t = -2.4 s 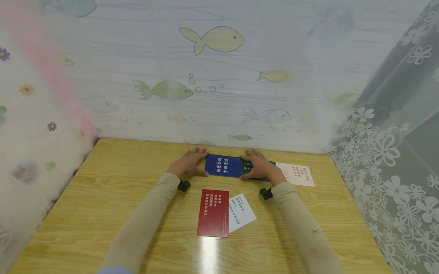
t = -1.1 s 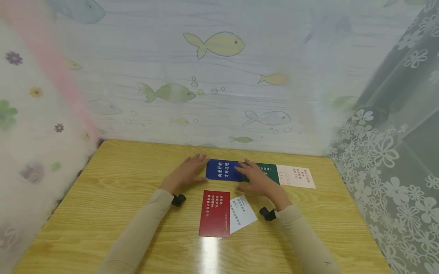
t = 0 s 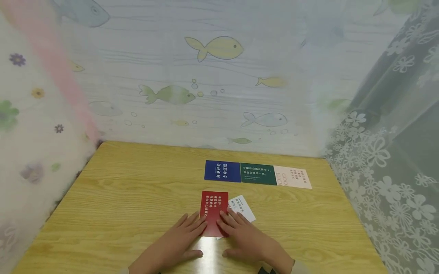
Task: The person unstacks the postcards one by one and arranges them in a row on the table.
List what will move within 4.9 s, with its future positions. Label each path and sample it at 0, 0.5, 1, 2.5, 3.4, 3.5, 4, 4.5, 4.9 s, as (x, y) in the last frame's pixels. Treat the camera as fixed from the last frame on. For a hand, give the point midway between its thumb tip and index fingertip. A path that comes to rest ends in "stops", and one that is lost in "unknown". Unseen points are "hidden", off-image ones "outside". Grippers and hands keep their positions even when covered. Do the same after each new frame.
red postcard: (214, 214) (210, 229) (211, 229) (210, 231) (211, 222) (211, 222) (209, 220) (206, 219) (205, 218)
left hand: (205, 238) (218, 266) (190, 228) (188, 229) (189, 221) (189, 221) (187, 219) (184, 218) (183, 218)
right hand: (217, 236) (221, 235) (230, 230) (229, 227) (232, 222) (232, 221) (230, 219) (226, 218) (225, 216)

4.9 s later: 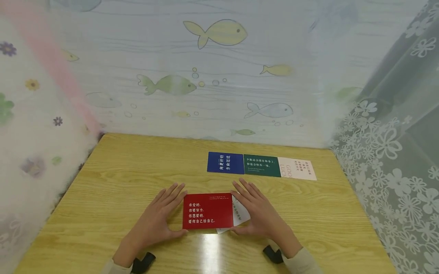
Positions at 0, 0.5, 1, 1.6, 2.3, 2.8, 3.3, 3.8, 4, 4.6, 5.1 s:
red postcard: (208, 211) (205, 208) (202, 206) (196, 200) (193, 190) (191, 184) (190, 176) (189, 171) (189, 169) (187, 160) (188, 160)
left hand: (186, 211) (183, 209) (180, 207) (175, 201) (172, 192) (171, 184) (170, 177) (170, 171) (170, 168) (170, 159) (171, 157)
right hand: (228, 210) (225, 206) (221, 203) (215, 198) (212, 189) (209, 182) (208, 175) (206, 170) (205, 168) (203, 161) (204, 161)

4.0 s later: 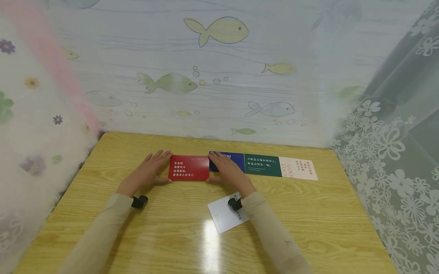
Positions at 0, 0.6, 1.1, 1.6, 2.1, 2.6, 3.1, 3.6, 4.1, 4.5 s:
red postcard: (189, 168) (188, 160) stops
left hand: (170, 167) (171, 158) (172, 156) (172, 158) (171, 158) (171, 158) (175, 165) (201, 200) (219, 223) (214, 224)

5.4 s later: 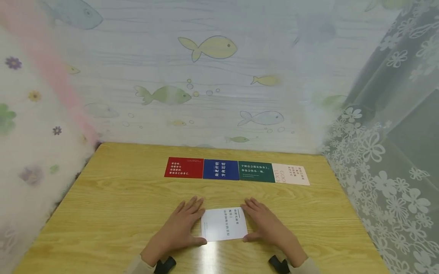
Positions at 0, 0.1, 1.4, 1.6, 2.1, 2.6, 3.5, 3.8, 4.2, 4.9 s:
white postcard: (224, 224) (224, 224) (224, 226) (225, 224) (223, 221) (218, 219) (202, 217) (197, 216) (190, 215) (181, 213)
left hand: (204, 226) (204, 226) (204, 226) (204, 226) (202, 221) (197, 217) (180, 216) (175, 216) (167, 214) (159, 214)
right hand: (240, 222) (240, 222) (240, 224) (242, 222) (241, 220) (238, 220) (223, 216) (218, 216) (211, 213) (202, 210)

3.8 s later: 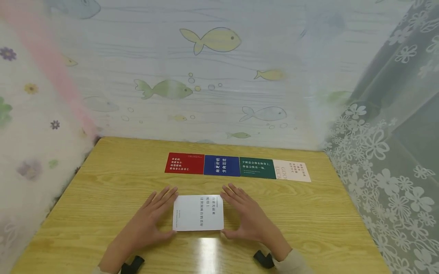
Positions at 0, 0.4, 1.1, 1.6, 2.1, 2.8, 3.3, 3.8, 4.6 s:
white postcard: (198, 212) (191, 211) (182, 209) (174, 209) (166, 208) (161, 197) (155, 184) (152, 172) (149, 161)
left hand: (176, 212) (168, 211) (160, 210) (152, 211) (144, 209) (139, 198) (134, 186) (133, 173) (132, 162)
right hand: (219, 212) (212, 209) (203, 207) (195, 205) (187, 204) (181, 194) (174, 182) (170, 170) (165, 160)

